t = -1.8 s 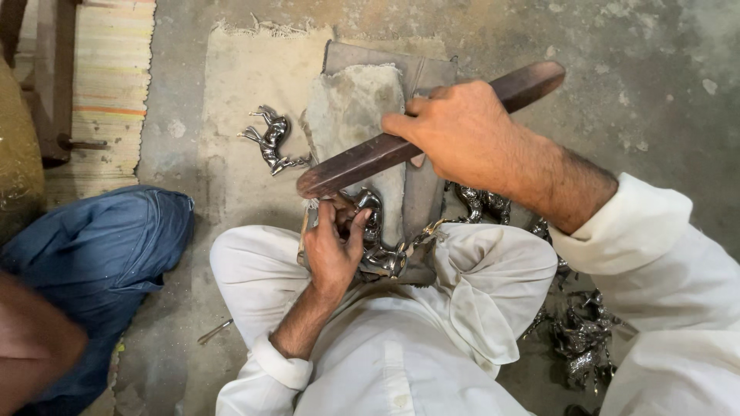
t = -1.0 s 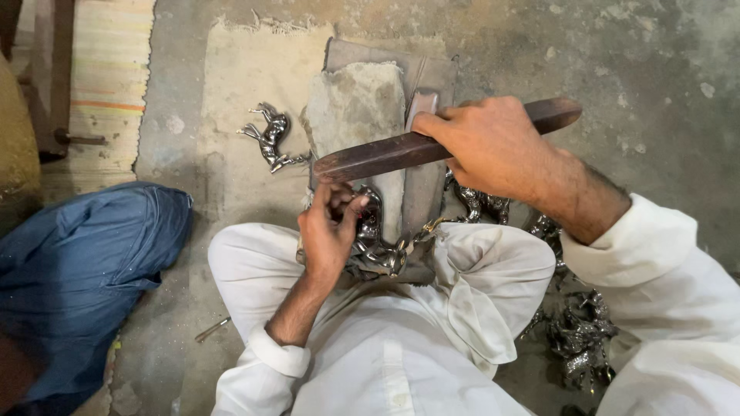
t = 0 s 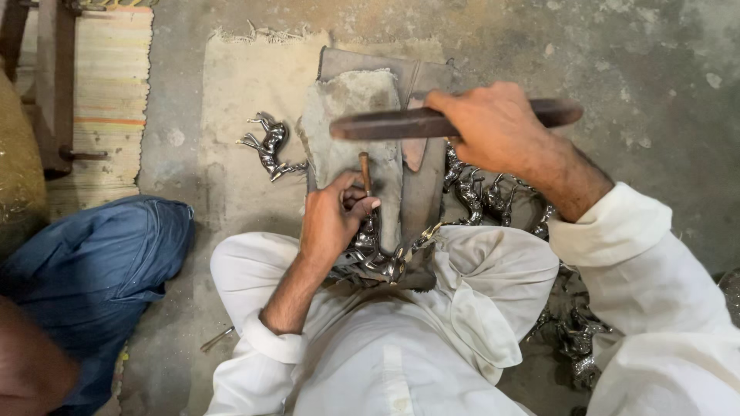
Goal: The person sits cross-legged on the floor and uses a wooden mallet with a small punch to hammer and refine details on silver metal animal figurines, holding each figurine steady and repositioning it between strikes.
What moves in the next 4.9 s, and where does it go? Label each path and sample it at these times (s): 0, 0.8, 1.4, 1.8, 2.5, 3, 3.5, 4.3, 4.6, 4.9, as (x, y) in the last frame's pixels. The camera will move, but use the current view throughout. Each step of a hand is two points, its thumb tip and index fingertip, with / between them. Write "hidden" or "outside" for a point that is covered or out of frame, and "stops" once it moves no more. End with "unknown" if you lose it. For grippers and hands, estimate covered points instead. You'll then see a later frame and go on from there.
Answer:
long dark wooden mallet stick: (456, 120) (490, 177) (492, 174) (491, 186) (467, 160) (445, 132) (428, 112) (425, 118) (450, 172) (475, 184)
small brown punch: (367, 177) (397, 184) (401, 190) (405, 192) (381, 178) (361, 175) (344, 182) (330, 177) (391, 185) (395, 190)
left hand: (377, 203)/(366, 182) (387, 215)/(394, 186) (385, 212)/(403, 187) (386, 212)/(404, 189) (378, 204)/(377, 180) (371, 201)/(361, 184) (365, 203)/(348, 194) (357, 199)/(344, 182) (385, 214)/(387, 192) (384, 214)/(392, 192)
right hand: (461, 140)/(435, 110) (474, 194)/(480, 170) (475, 201)/(488, 183) (488, 214)/(497, 190) (462, 173)/(461, 147) (450, 146)/(424, 120) (425, 132)/(400, 107) (428, 145)/(429, 115) (446, 197)/(452, 170) (480, 201)/(482, 176)

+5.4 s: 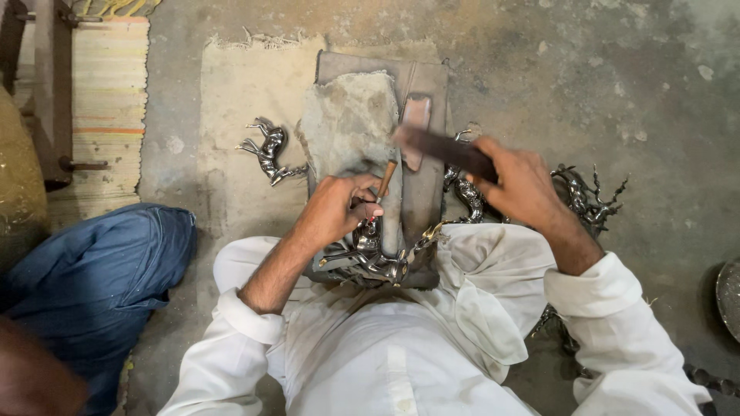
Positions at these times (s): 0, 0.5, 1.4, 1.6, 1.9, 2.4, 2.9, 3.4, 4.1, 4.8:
long dark wooden mallet stick: (468, 158) (462, 131) (459, 153) (454, 164) (462, 195) (488, 219) (518, 243) (469, 240) (474, 224) (441, 156)
small brown punch: (385, 184) (374, 181) (361, 193) (368, 185) (390, 194) (407, 216) (409, 231) (413, 206) (407, 198) (358, 196)
left hand: (381, 209)/(380, 189) (376, 212)/(374, 190) (371, 216)/(362, 200) (376, 211)/(371, 194) (385, 222)/(384, 197) (385, 234)/(405, 215) (384, 243)/(407, 230) (394, 228)/(410, 203) (389, 217)/(396, 195) (370, 213)/(353, 202)
right hand: (472, 180)/(474, 153) (467, 157)/(463, 134) (462, 171)/(442, 143) (450, 193)/(453, 165) (458, 217)/(470, 191) (492, 237)/(496, 206) (485, 260)/(499, 244) (461, 265)/(474, 250) (474, 247)/(483, 218) (445, 173)/(440, 142)

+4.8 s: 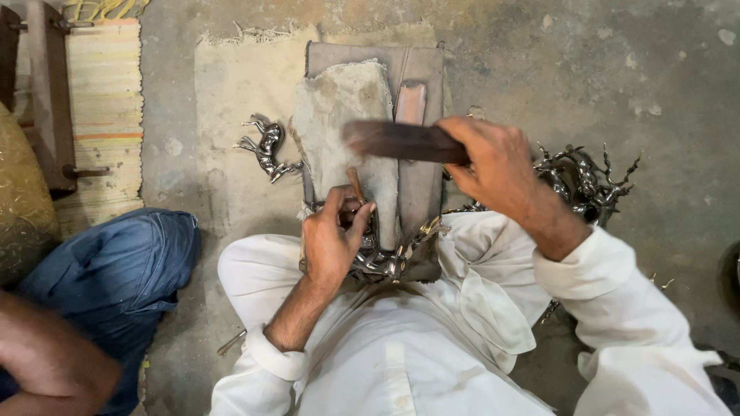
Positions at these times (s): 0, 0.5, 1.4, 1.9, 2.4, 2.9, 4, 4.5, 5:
long dark wooden mallet stick: (439, 144) (472, 140) (478, 151) (485, 160) (499, 170) (475, 207) (460, 240) (459, 227) (455, 222)
small brown punch: (357, 190) (367, 181) (380, 182) (397, 184) (406, 193) (402, 176) (310, 215) (332, 212) (336, 204)
silver deer figurine: (369, 247) (369, 247) (369, 247) (369, 247) (369, 247) (369, 247) (365, 237) (367, 217) (369, 212)
left hand: (370, 206)/(353, 195) (376, 203)/(366, 188) (380, 206)/(376, 187) (389, 211)/(394, 188) (391, 217)/(404, 193) (396, 208)/(403, 182) (325, 206)/(324, 190) (332, 197)/(332, 192) (334, 190)/(332, 188)
right hand: (445, 162)/(438, 129) (473, 155)/(452, 126) (474, 164)/(463, 136) (487, 185)/(492, 162) (482, 211)/(491, 189) (476, 235)/(484, 210) (437, 235)/(439, 231) (443, 216)/(443, 218) (421, 234)/(440, 213)

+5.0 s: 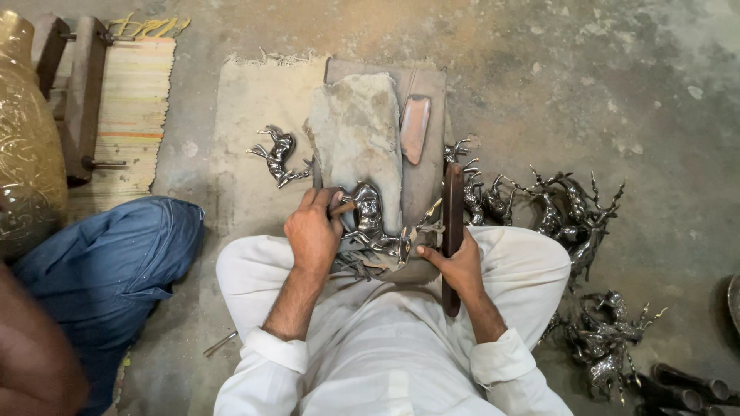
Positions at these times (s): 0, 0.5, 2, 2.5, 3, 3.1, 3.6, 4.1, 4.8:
long dark wooden mallet stick: (452, 238) (451, 235) (459, 249) (469, 249) (487, 231) (483, 226) (477, 158) (467, 155) (489, 179)
small brown punch: (339, 209) (339, 204) (319, 233) (307, 197) (364, 187) (365, 187) (365, 197) (360, 202) (382, 203)
silver deer figurine: (370, 218) (371, 216) (368, 242) stops
left hand: (338, 195)/(337, 194) (337, 194)/(335, 190) (333, 233)/(320, 214) (329, 221)/(321, 207) (375, 214)/(370, 192) (374, 212)/(370, 191) (373, 213)/(362, 199) (375, 216)/(357, 212) (377, 218)/(380, 201)
right hand: (418, 247)/(438, 229) (419, 242)/(434, 225) (435, 259)/(444, 247) (455, 252)/(450, 245) (477, 242)/(465, 228) (473, 240)/(467, 221) (471, 174)/(449, 138) (462, 163)/(442, 141) (489, 196)/(474, 155)

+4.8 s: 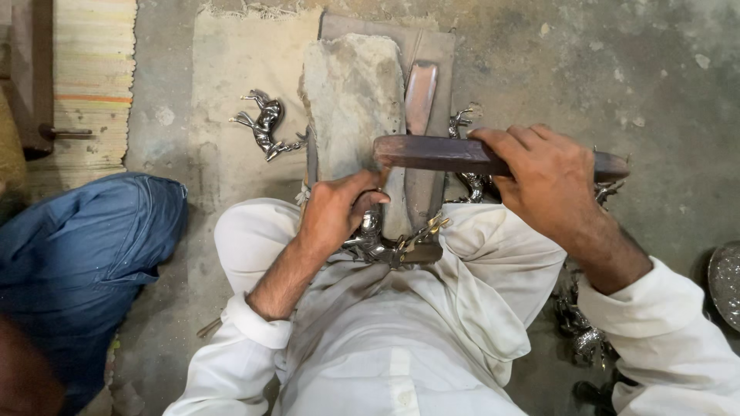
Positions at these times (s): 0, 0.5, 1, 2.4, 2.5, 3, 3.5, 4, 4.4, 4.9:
long dark wooden mallet stick: (499, 158) (518, 191) (510, 156) (508, 185) (509, 197) (501, 217) (508, 177) (493, 167) (482, 191) (509, 206)
small brown punch: (382, 181) (410, 195) (382, 187) (405, 191) (408, 195) (409, 201) (384, 196) (359, 193) (392, 193) (405, 203)
left hand: (376, 197)/(380, 179) (383, 206)/(404, 193) (379, 202)/(378, 186) (374, 206)/(398, 189) (378, 209)/(402, 194) (379, 212)/(399, 200) (379, 212)/(376, 200) (372, 205)/(358, 201) (384, 209)/(386, 192) (370, 212)/(396, 200)
right hand: (497, 176)/(486, 131) (513, 207)/(518, 179) (513, 177)/(498, 138) (516, 196)/(512, 162) (514, 205)/(514, 176) (507, 227)/(514, 203) (501, 178)/(487, 152) (485, 169)/(457, 145) (483, 203)/(487, 169) (513, 216)/(505, 185)

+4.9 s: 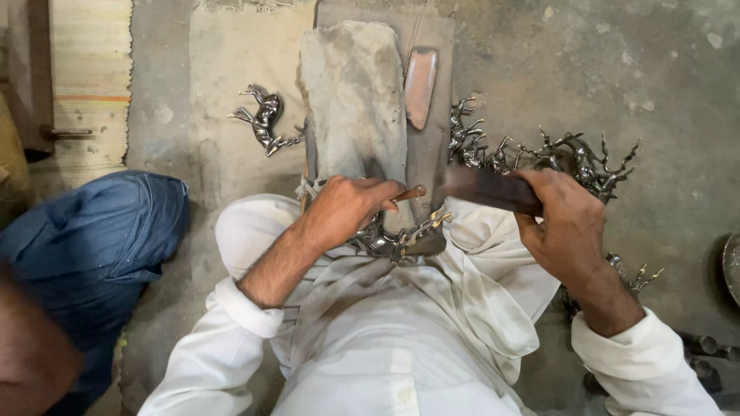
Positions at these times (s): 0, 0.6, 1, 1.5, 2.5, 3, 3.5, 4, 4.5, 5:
long dark wooden mallet stick: (515, 194) (514, 211) (500, 208) (506, 156) (513, 185) (517, 198) (509, 210) (491, 184) (478, 183) (510, 191)
small brown punch: (407, 195) (419, 200) (388, 179) (378, 185) (406, 194) (418, 191) (402, 184) (371, 200) (389, 186) (412, 196)
left hand: (372, 205)/(398, 191) (392, 209)/(411, 196) (387, 201)/(387, 174) (380, 203)/(373, 186) (392, 208)/(395, 192) (398, 206)/(414, 188) (393, 203)/(397, 181) (378, 213)/(376, 198) (390, 207)/(385, 188) (397, 213)/(399, 197)
right hand: (519, 205)/(510, 173) (513, 226)/(525, 204) (501, 226)/(507, 199) (497, 164)/(478, 129) (518, 194)/(510, 165) (514, 219)/(524, 195) (508, 224)/(508, 194) (493, 187)/(483, 155) (490, 199)/(484, 167) (514, 208)/(512, 175)

